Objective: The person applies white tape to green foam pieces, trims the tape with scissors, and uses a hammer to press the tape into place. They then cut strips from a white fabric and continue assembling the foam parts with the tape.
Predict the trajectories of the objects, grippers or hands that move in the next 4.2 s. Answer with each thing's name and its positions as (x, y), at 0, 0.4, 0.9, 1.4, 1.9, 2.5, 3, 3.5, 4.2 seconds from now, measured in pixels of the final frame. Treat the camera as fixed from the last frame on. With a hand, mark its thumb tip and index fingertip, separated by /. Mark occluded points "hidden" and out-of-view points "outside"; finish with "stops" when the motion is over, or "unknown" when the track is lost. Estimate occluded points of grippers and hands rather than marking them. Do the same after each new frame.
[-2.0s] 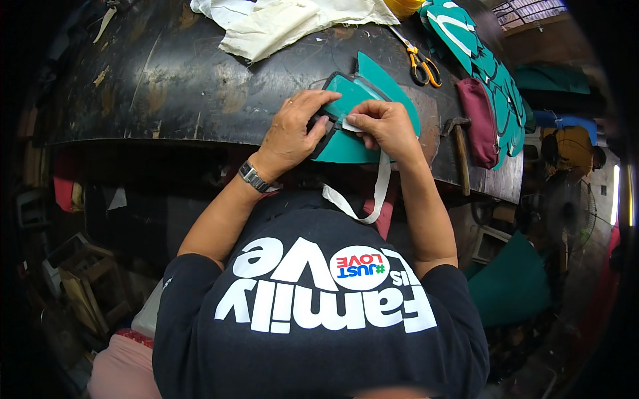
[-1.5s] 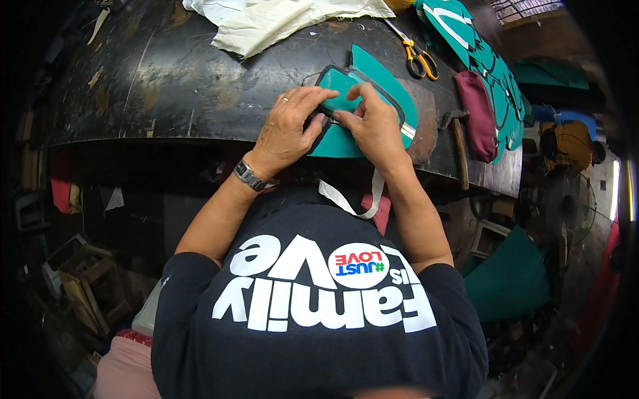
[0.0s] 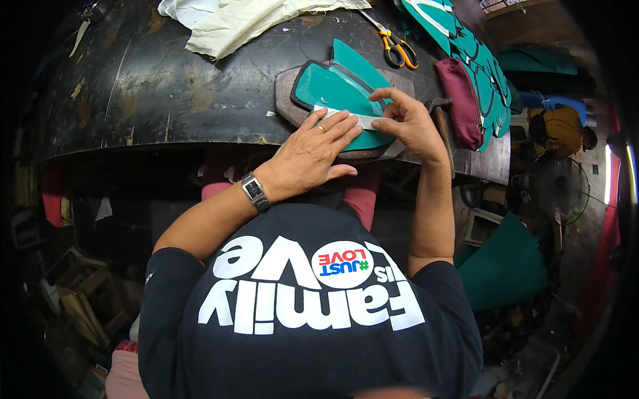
green foam piece: (344, 100) (344, 98) (344, 96) (342, 97) (343, 96) (342, 104) (327, 98) (333, 97) (335, 91)
white tape strip: (371, 124) (372, 123) (375, 123) (381, 121) (377, 121) (365, 128) (294, 148) (301, 131) (303, 130)
left hand: (352, 172)/(357, 127) (356, 171)/(368, 123) (350, 170)/(374, 122) (342, 165)/(375, 121) (353, 169)/(369, 119) (290, 128)/(313, 121) (284, 28)/(305, 12) (299, 103)/(302, 90) (297, 104)/(303, 90)
right hand: (374, 126)/(371, 102) (379, 124)/(375, 103) (387, 126)/(385, 101) (388, 121)/(387, 98) (385, 116)/(387, 99) (383, 125)/(382, 107) (297, 176)/(287, 137) (328, 132)/(324, 124) (319, 122)/(320, 117)

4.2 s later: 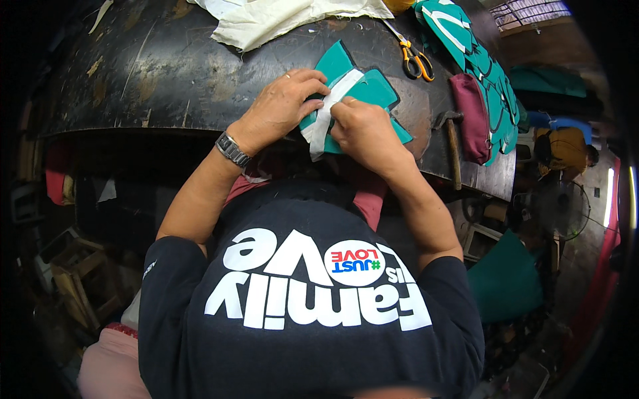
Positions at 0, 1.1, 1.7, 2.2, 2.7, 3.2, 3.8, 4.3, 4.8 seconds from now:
white tape strip: (321, 130) (315, 135) (317, 136) (318, 139) (317, 139) (312, 140) (310, 139) (332, 145) (321, 124)
orange and black scissors: (411, 54) (419, 72) (375, 189) (367, 183) (364, 184) (361, 178) (362, 179) (414, 129) (358, 173)
left hand: (317, 104)/(324, 91) (312, 153)/(317, 134) (312, 152)/(304, 103) (319, 162)/(312, 106) (318, 158)/(311, 100) (310, 162)/(296, 99) (312, 159)/(310, 123) (338, 150)/(340, 144) (323, 133)/(320, 136)
right hand: (337, 123)/(338, 119) (425, 94)/(420, 70) (409, 201)/(369, 186) (395, 196)/(360, 177) (393, 197)/(360, 177) (385, 192)/(359, 172) (378, 195)/(360, 171) (409, 148)/(413, 125) (366, 206)/(354, 164)

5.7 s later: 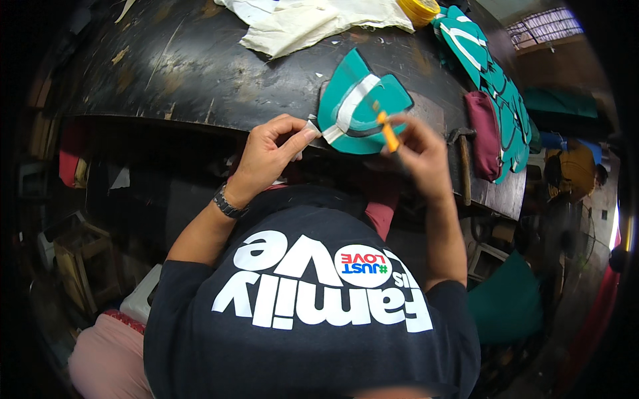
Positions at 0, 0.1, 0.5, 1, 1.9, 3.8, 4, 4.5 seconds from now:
green foam piece: (361, 105) (370, 107) (380, 105) (380, 105) (376, 106) stops
white tape strip: (313, 130) (330, 134) (395, 121) (399, 119) (370, 128) (342, 133) stops
orange and black scissors: (387, 132) (416, 87) (430, 71) (434, 76) stops
left hand: (311, 135)/(316, 134) (322, 141)/(328, 133) (394, 123)/(403, 95) (394, 117)/(399, 87) (355, 135)/(363, 106) (335, 134)/(343, 113) (335, 132)/(343, 109) (332, 131)/(337, 109)
right hand: (397, 149)/(392, 121) (423, 107)/(424, 86) (436, 82)/(438, 74) (411, 125)/(414, 114) (407, 137)/(400, 120) (350, 172)/(343, 136) (350, 173)/(342, 138) (376, 148)/(379, 135)

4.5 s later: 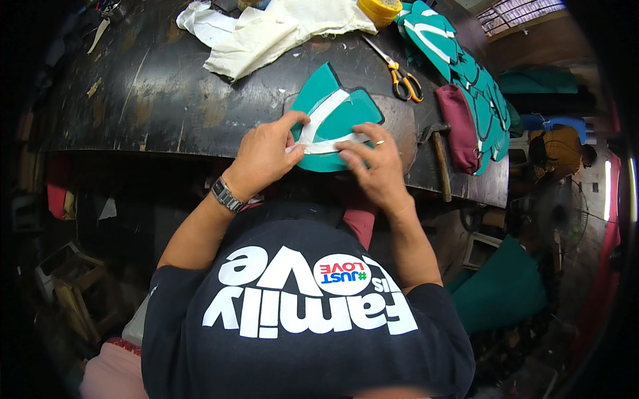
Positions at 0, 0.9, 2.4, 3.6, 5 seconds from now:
white tape strip: (312, 149) (299, 147) (297, 151) hidden hidden
orange and black scissors: (399, 76) (386, 132) (339, 202) (390, 75) (390, 75)
wooden-handled hammer: (439, 154) (439, 154) (439, 154) (439, 154) (375, 151)
left hand: (300, 146)/(303, 123) (284, 150)/(301, 137) (284, 153)/(288, 146) (282, 170)/(309, 148) (290, 157)/(306, 145)
right hand: (346, 157)/(348, 144) (399, 156)/(388, 127) (354, 213)/(341, 198) (333, 179)/(333, 147) (375, 169)/(380, 147)

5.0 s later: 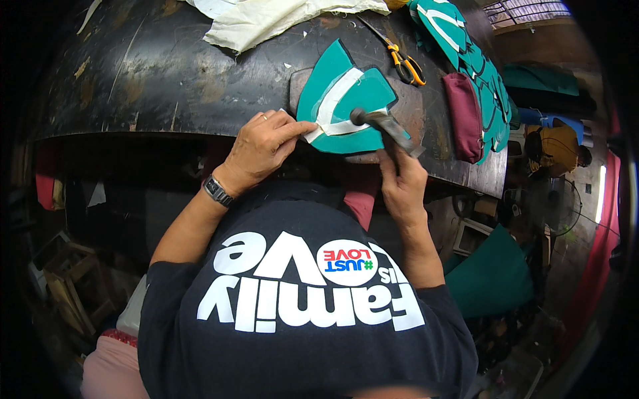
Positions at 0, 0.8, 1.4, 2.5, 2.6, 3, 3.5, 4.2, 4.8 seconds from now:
green foam piece: (345, 100) (344, 101) (347, 104) (335, 114) (333, 114) (325, 126) (324, 134) (330, 122) (441, 23)
white tape strip: hidden hidden hidden (294, 95) (299, 100) (302, 107) (302, 105) (271, 82) (291, 93)
wooden-handled hammer: (387, 135) (370, 105) (389, 83) (434, 144) stops
left hand: (294, 137)/(312, 125) (292, 139)/(312, 126) (290, 138)/(311, 126) (285, 92)/(292, 85) (290, 97)/(297, 90) (292, 103)/(299, 95) (296, 106)/(302, 97) (264, 82)/(275, 75) (282, 92)/(287, 91)
right hand: (384, 152)/(391, 130) (367, 123)/(372, 103) (386, 97)/(393, 78) (362, 124)/(391, 84) (363, 124)/(392, 84) (357, 121)/(372, 89) (347, 128)/(364, 96) (391, 157)/(374, 125) (394, 74)/(401, 50)

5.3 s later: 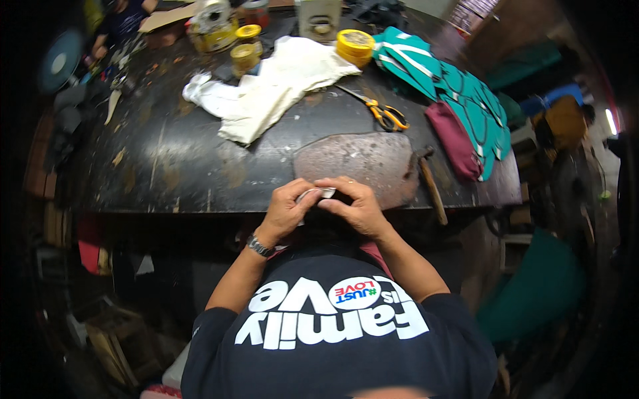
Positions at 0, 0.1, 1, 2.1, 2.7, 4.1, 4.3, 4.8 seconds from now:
green foam piece: hidden hidden hidden (500, 107) (324, 172) (316, 165) stops
white tape strip: (326, 193) (324, 197) (350, 201) (492, 158) (382, 169) (322, 204) (330, 199) (332, 218)
left hand: (317, 192)/(317, 194) (316, 196)/(316, 196) (315, 200)/(314, 202) (320, 204)/(318, 202) (290, 180)/(278, 163) (312, 211)/(308, 202) (309, 212)/(305, 207) (315, 220)/(313, 214)
right hand: (323, 203)/(318, 185) (320, 204)/(320, 189) (390, 191)/(388, 195) (504, 125)/(509, 127) (390, 151)/(383, 137) (329, 205)/(320, 189) (349, 196)/(348, 189) (342, 181)/(339, 177)

